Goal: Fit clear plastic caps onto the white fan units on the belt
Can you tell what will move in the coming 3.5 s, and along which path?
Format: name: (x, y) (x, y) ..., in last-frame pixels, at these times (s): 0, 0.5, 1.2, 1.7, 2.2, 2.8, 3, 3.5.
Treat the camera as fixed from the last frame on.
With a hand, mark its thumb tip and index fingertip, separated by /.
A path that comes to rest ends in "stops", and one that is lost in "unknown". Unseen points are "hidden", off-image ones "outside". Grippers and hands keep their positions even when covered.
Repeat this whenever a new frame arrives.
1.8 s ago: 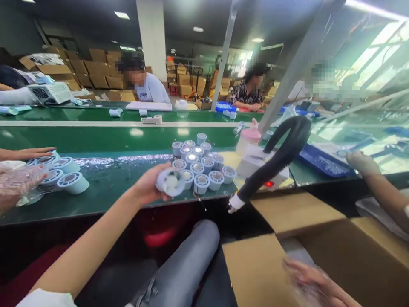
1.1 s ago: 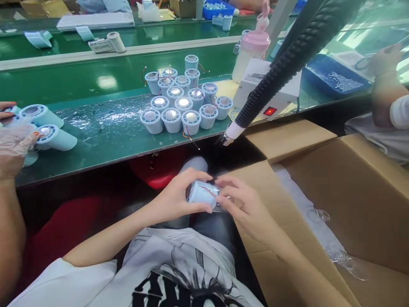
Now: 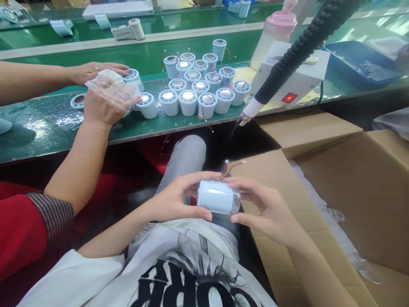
pale blue-white fan unit: (215, 197) (217, 205) (218, 208) (215, 218) (216, 229) (225, 241) (224, 238) (215, 235)
clear plastic cap: (222, 199) (225, 206) (225, 210) (223, 219) (225, 230) (233, 244) (232, 241) (222, 237)
left hand: (211, 219)/(221, 175) (211, 230)/(223, 182) (211, 235)/(226, 185) (202, 246)/(222, 194) (203, 255)/(225, 204) (212, 271)/(235, 213) (211, 270)/(235, 214) (203, 265)/(223, 214)
right hand: (229, 216)/(228, 187) (233, 222)/(230, 192) (236, 202)/(229, 199) (235, 209)/(229, 207) (238, 226)/(235, 217) (252, 240)/(240, 226) (251, 222)/(237, 230) (231, 204)/(226, 261)

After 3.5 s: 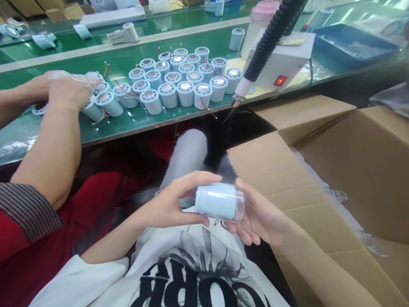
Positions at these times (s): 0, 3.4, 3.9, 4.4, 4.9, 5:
pale blue-white fan unit: hidden (132, 117) (149, 140) (170, 151) (172, 160) (171, 162)
clear plastic cap: hidden (203, 153) (174, 136) (189, 138) (191, 151) (190, 156)
left hand: (207, 228)/(221, 179) (132, 117)/(132, 115) (148, 121)/(158, 131) (176, 154)/(178, 142) (178, 168)/(182, 151) (179, 172)/(180, 154)
right hand: (229, 177)/(227, 221) (210, 150)/(202, 148) (175, 145)/(163, 129) (187, 148)/(187, 147) (191, 156)/(194, 160) (188, 161)/(191, 166)

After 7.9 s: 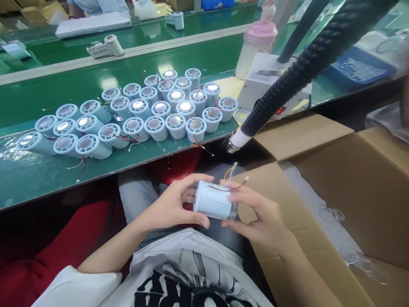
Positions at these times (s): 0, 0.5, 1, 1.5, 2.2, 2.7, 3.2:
pale blue-white fan unit: (212, 200) (207, 208) (206, 211) (204, 212) (202, 207) (194, 208) (195, 209)
clear plastic cap: (219, 202) (213, 210) (212, 212) (211, 213) (218, 209) (231, 207) (230, 208)
left hand: (209, 230)/(214, 181) (201, 236)/(213, 186) (200, 239)/(213, 188) (197, 241)/(211, 190) (195, 233)/(206, 189) (196, 229)/(210, 206) (195, 230)/(206, 219)
right hand: (223, 222)/(228, 200) (219, 229)/(220, 196) (222, 219)/(218, 195) (221, 210)/(218, 200) (226, 207)/(223, 194) (240, 198)/(227, 191) (236, 199)/(225, 192)

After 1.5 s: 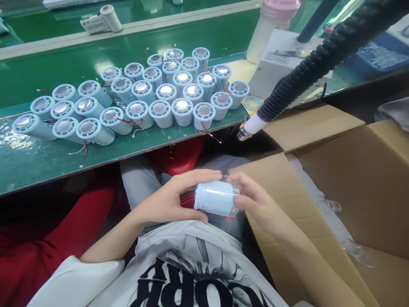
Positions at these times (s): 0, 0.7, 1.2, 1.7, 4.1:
pale blue-white fan unit: (214, 198) (212, 193) (205, 194) (205, 195) hidden
clear plastic cap: (221, 199) (229, 195) (241, 194) (240, 194) hidden
pale blue-white fan unit: (115, 120) (115, 120) (115, 120) (115, 120) (53, 95)
left hand: (207, 225)/(222, 176) (205, 218)/(217, 174) (206, 214)/(222, 192) (205, 215)/(218, 204) (50, 91)/(61, 89)
right hand: (233, 196)/(228, 187) (238, 193)/(233, 180) (253, 184)/(237, 178) (249, 185)/(234, 179) (203, 187)/(198, 190)

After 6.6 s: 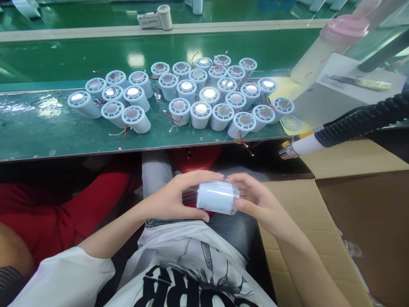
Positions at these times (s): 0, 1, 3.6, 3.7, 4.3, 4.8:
pale blue-white fan unit: (215, 198) (216, 194) (193, 31) stops
clear plastic cap: (221, 199) (221, 195) (193, 35) stops
pale blue-white fan unit: (180, 111) (180, 111) (171, 135) (180, 162) (206, 186) (216, 190)
clear plastic cap: hidden hidden (273, 199) (235, 190) (231, 191) (225, 192)
left hand: (206, 224)/(222, 178) (209, 214)/(221, 177) (172, 126)/(177, 128) (180, 143)/(188, 152) (216, 198)/(215, 176) (218, 211)/(224, 175)
right hand: (231, 200)/(226, 183) (236, 180)/(213, 199) (264, 208)/(258, 184) (243, 202)/(235, 181) (219, 198)/(224, 199) (233, 188)/(235, 195)

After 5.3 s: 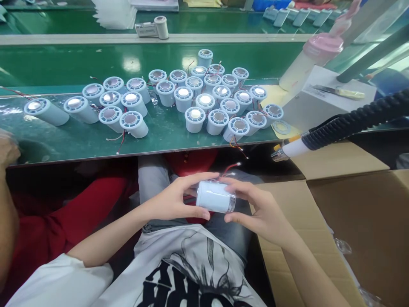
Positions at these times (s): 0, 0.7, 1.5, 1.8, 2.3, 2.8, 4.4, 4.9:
pale blue-white fan unit: (213, 197) (215, 200) (219, 204) (233, 180) (271, 163) (287, 190) hidden (205, 39)
clear plastic cap: (220, 198) (222, 201) (225, 206) (239, 184) (273, 167) (292, 193) hidden (205, 42)
left hand: (211, 218)/(220, 175) (207, 224)/(221, 179) (204, 229)/(225, 185) (224, 192)/(232, 156) (264, 160)/(266, 146) (251, 208)/(270, 177) unknown
right hand: (224, 216)/(224, 190) (230, 210)/(227, 187) (234, 184)/(224, 196) (241, 173)/(225, 182) (266, 164)/(252, 163) (261, 176)/(244, 200) unknown

